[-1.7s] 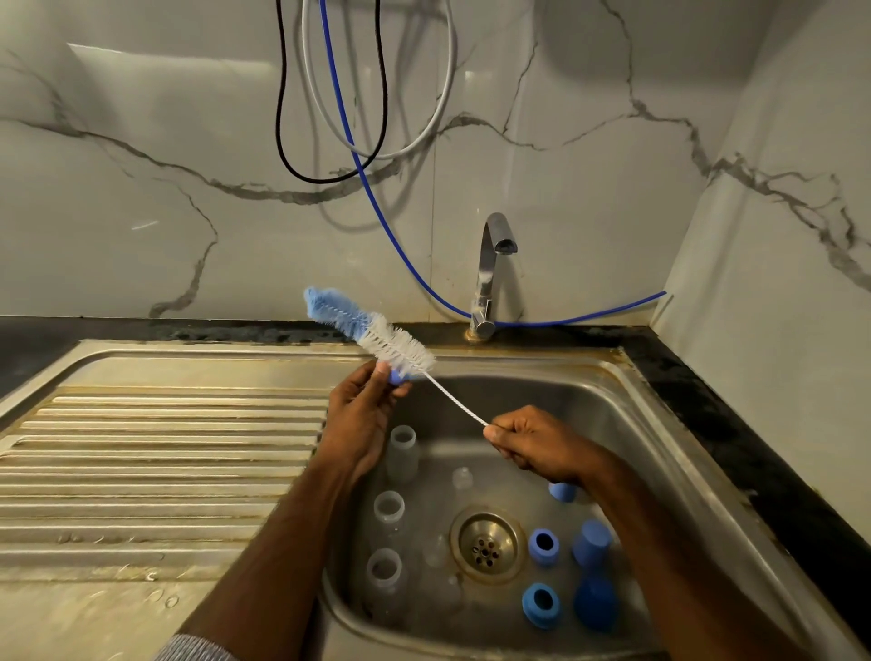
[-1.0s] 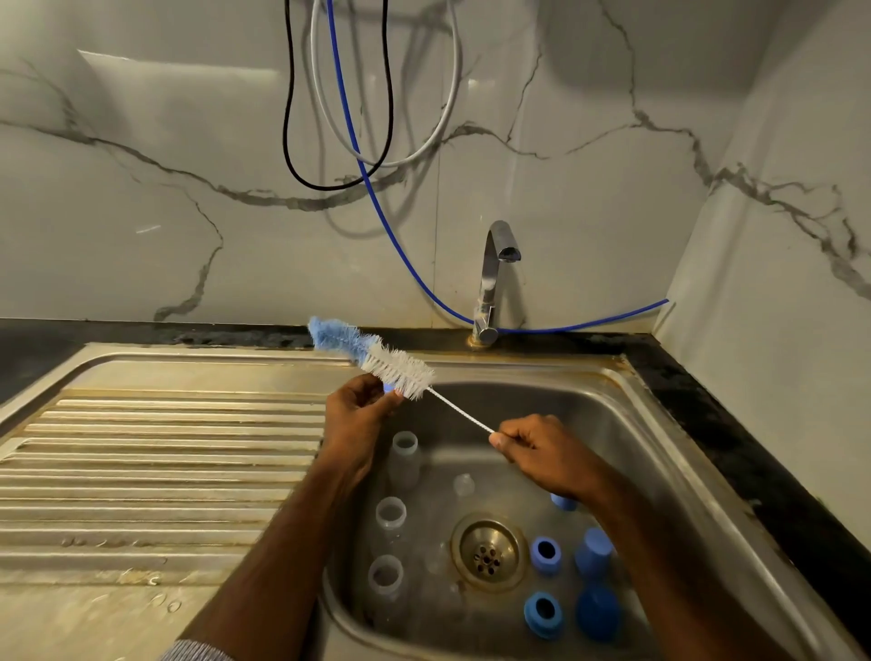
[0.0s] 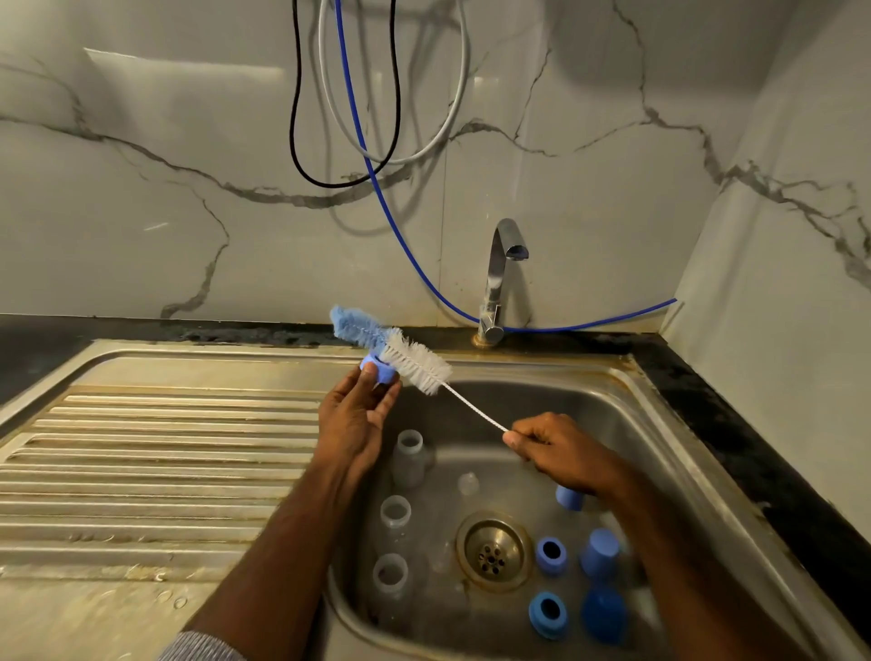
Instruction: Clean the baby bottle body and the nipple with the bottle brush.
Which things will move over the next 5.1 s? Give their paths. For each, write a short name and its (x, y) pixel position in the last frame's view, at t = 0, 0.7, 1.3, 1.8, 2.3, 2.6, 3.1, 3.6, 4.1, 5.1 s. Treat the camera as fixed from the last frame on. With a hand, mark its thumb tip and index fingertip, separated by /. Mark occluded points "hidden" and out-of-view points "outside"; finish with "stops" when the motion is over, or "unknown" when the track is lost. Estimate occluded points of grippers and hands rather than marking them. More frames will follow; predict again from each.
blue and white bottle brush: (419, 364) (405, 349) (418, 356) (411, 349) (416, 355) (427, 339) (428, 366) (497, 350) (497, 348) (488, 341)
light blue bottle collar ring: (380, 368) (408, 377) (401, 373) (415, 377) (405, 373) (404, 364) (401, 376) (494, 448) (536, 480) (525, 490)
light blue bottle cap: (569, 495) (569, 495) (569, 495) (569, 495) (569, 495) (569, 495) (569, 495) (569, 495) (569, 495) (530, 434)
left hand: (375, 371)/(380, 361) (404, 380)/(403, 368) (394, 376)/(398, 361) (406, 380)/(411, 361) (399, 376)/(407, 360) (390, 371)/(405, 355) (396, 380)/(400, 362) (494, 470)/(492, 436) (531, 492)/(533, 467) (537, 443)/(518, 427)
right hand: (504, 434)/(529, 460) (490, 422)/(509, 448) (501, 430)/(523, 457) (498, 424)/(515, 450) (506, 422)/(523, 447) (503, 424)/(524, 454) (517, 432)/(540, 460) (573, 427)/(586, 453) (564, 425)/(577, 451) (554, 421)/(553, 437)

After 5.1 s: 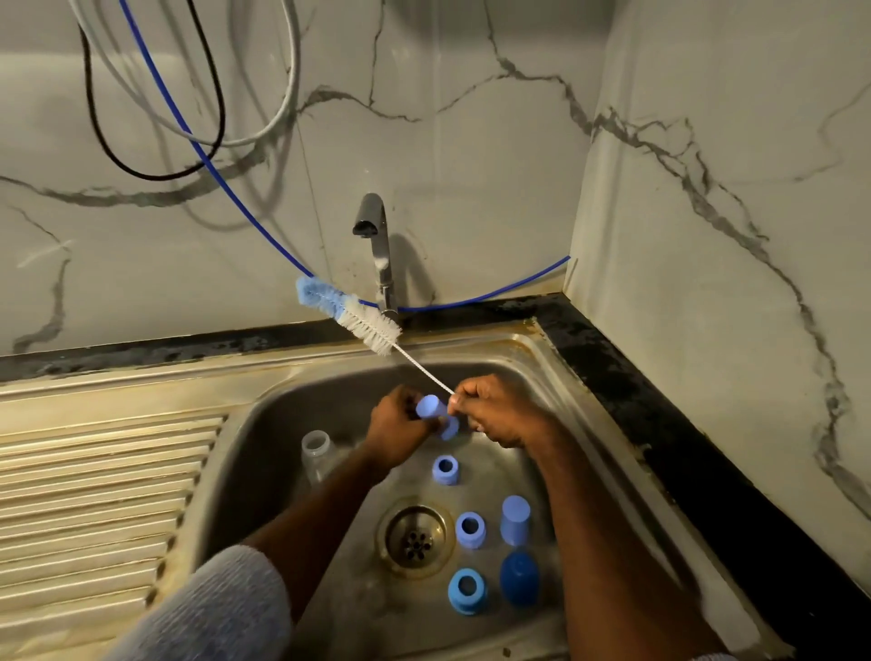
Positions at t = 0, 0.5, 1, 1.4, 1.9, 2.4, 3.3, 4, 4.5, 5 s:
blue and white bottle brush: (373, 327) (342, 388) (350, 419) (356, 405) (319, 391) (307, 403) (319, 424) (308, 404) (306, 422) (312, 414)
light blue bottle cap: (435, 414) (206, 395) (237, 396) (253, 401) (206, 390) (205, 392) (215, 387) (191, 386) (200, 389) (202, 387)
left hand: (442, 422)/(424, 409) (199, 403)/(207, 398) (228, 394)/(223, 383) (254, 388)/(259, 383) (202, 386)/(217, 375) (213, 392)/(194, 373) (220, 389)/(206, 357) (185, 383)/(193, 363) (196, 384)/(198, 366) (197, 388)/(194, 371)
right hand: (451, 398)/(451, 415) (450, 422)/(444, 432) (461, 430)/(456, 436) (481, 390)/(485, 387) (452, 421)/(467, 424) (444, 427)/(456, 423) (441, 428)/(461, 469) (428, 458)/(444, 450) (425, 452)/(448, 464) (425, 445)/(440, 484)

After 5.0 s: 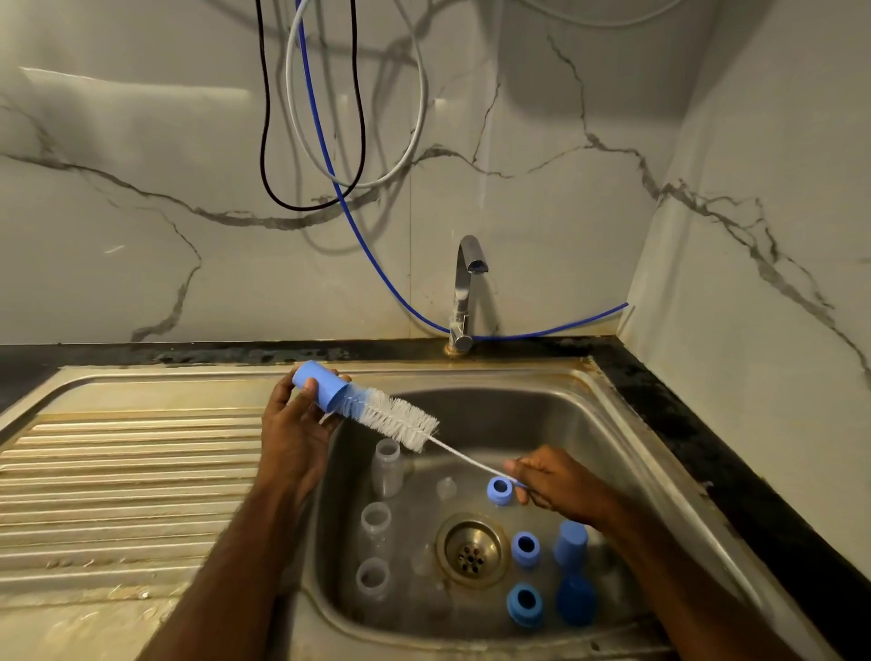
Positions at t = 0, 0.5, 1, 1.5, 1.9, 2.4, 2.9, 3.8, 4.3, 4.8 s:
blue and white bottle brush: (404, 421) (397, 422) (398, 411) (403, 417) (409, 414) (435, 376) (413, 367) (417, 375) (424, 388) (409, 384)
light blue bottle cap: (320, 386) (317, 388) (316, 385) (318, 387) (326, 377) (325, 386) (411, 410) (390, 395) (369, 390) (381, 405)
left hand: (316, 386)/(310, 372) (313, 386)/(306, 367) (322, 388)/(307, 367) (326, 393)/(304, 367) (322, 386)/(319, 367) (325, 392)/(299, 375) (401, 408)/(399, 386) (383, 398)/(386, 383) (360, 397)/(366, 378) (379, 397)/(385, 389)
right hand: (503, 460)/(517, 497) (503, 451)/(519, 473) (513, 430)/(520, 449) (516, 439)/(511, 432) (512, 454)/(515, 487) (530, 434)/(522, 452) (494, 443)/(500, 468) (500, 445)/(511, 469) (507, 456)/(519, 481) (491, 453)/(500, 477)

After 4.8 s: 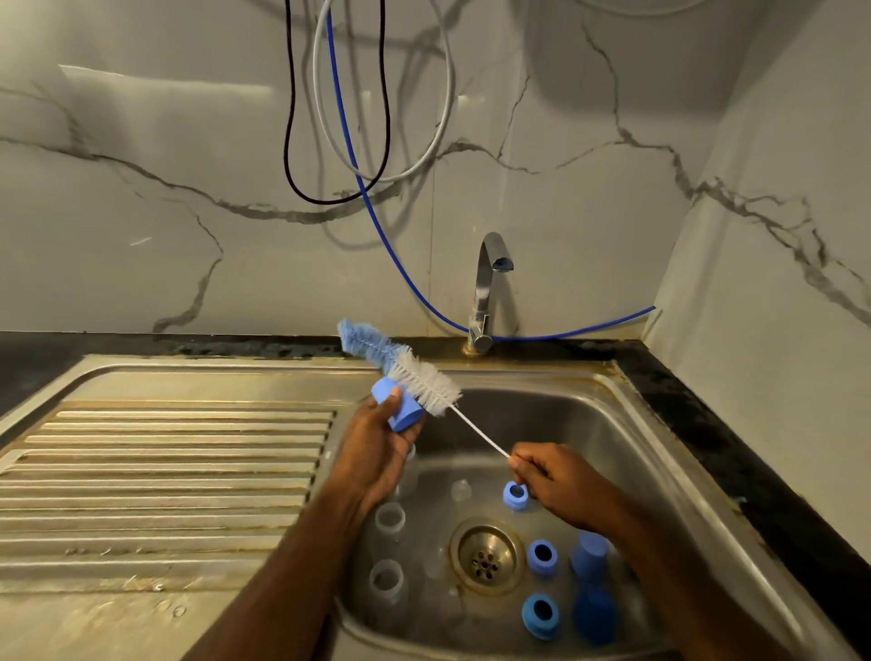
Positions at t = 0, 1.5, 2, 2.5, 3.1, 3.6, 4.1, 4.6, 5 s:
blue and white bottle brush: (427, 383) (430, 384) (418, 371) (418, 371) (436, 382) (436, 371) (426, 372) (510, 362) (541, 355)
light blue bottle cap: (399, 403) (399, 395) (431, 407) (415, 406) (394, 387) (428, 410) (416, 405) (490, 441) (556, 464)
left hand: (397, 395)/(403, 387) (396, 396)/(400, 392) (424, 406)/(429, 400) (416, 394)/(423, 389) (387, 385)/(399, 379) (439, 419)/(430, 387) (429, 410)/(413, 384) (492, 462)/(488, 425) (556, 484)/(549, 457)
right hand: (511, 458)/(520, 482) (516, 459)/(526, 483) (499, 449)/(507, 474) (497, 451)/(507, 477) (517, 461)/(524, 488) (516, 452)/(523, 478) (507, 451)/(515, 478) (584, 439)/(579, 446) (621, 431)/(614, 431)

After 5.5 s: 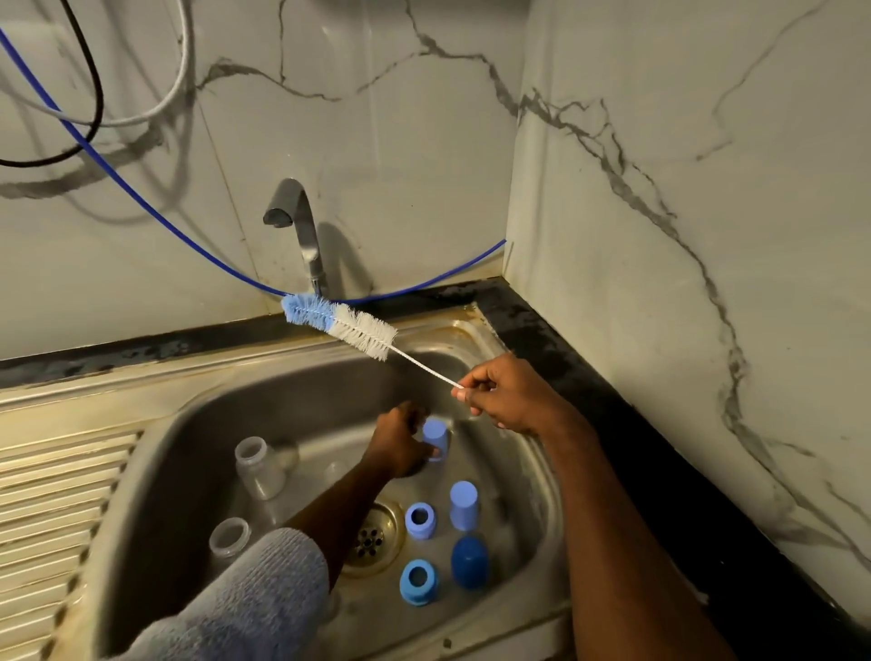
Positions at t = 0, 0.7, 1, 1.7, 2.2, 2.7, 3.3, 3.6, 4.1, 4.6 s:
blue and white bottle brush: (366, 333) (306, 369) (297, 388) (279, 370) (269, 391) (257, 428) (258, 403) (286, 397) (296, 374) (279, 374)
clear baby bottle body: (235, 544) hidden hidden (146, 427) (91, 430) (152, 439) (130, 431) (154, 422) (118, 412) (112, 414)
left hand: (439, 457)/(424, 419) (262, 510)/(247, 477) (251, 567)/(249, 505) (169, 424)/(134, 391) (136, 430)/(90, 403) (191, 447)/(170, 409) (159, 447)/(115, 409) (151, 452)/(124, 392) (103, 439)/(95, 393) (101, 442)/(80, 392)
right hand: (458, 390)/(460, 396) (416, 420)/(415, 421) (413, 434)/(410, 437) (398, 422)/(386, 426) (397, 426)/(380, 428) (391, 444)/(375, 450) (398, 416)/(387, 417) (407, 413)/(402, 412) (418, 391)/(409, 389) (407, 391)/(398, 392)

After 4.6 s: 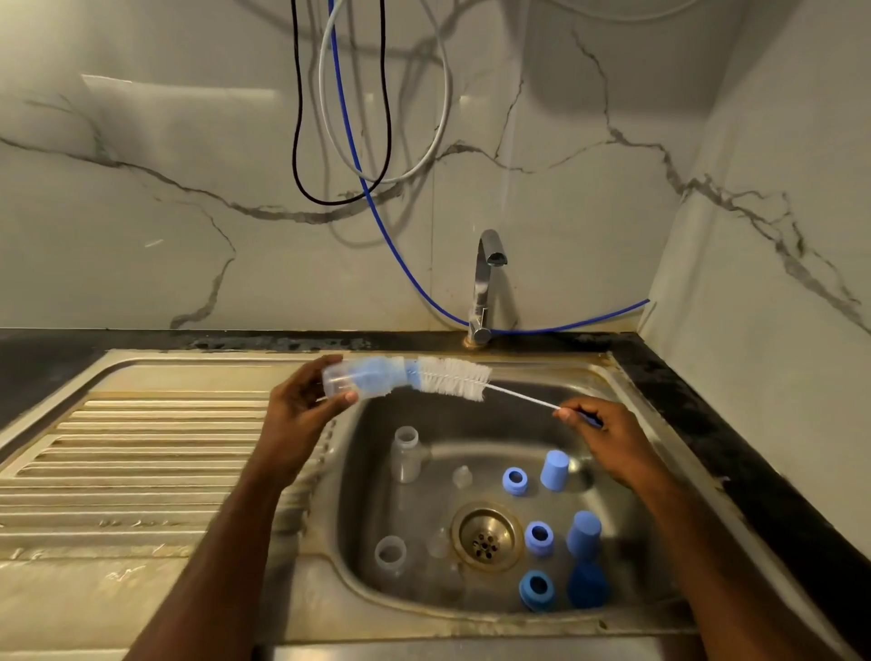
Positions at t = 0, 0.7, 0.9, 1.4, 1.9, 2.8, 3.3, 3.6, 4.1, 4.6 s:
blue and white bottle brush: (456, 377) (447, 383) (445, 383) (440, 395) (458, 377) (452, 387) (443, 397) (439, 395) (445, 392) (456, 374)
clear baby bottle body: (363, 379) (369, 383) (372, 385) (361, 394) (355, 371) (371, 392) (363, 400) (356, 396) (358, 393) (365, 370)
left hand: (353, 397)/(344, 360) (360, 402)/(350, 363) (363, 401)/(354, 363) (334, 369)/(347, 376) (327, 373)/(329, 351) (343, 371)/(350, 362) (333, 369)/(359, 406) (327, 367)/(339, 362) (327, 365)/(347, 389) (338, 361)/(348, 371)
right hand: (558, 413)/(553, 412) (550, 419)/(546, 421) (549, 423)/(545, 425) (543, 426)/(541, 425) (559, 417)/(554, 413) (553, 422)/(547, 422) (548, 427)/(540, 424) (544, 427)/(538, 426) (546, 425)/(541, 420) (551, 417)/(547, 418)

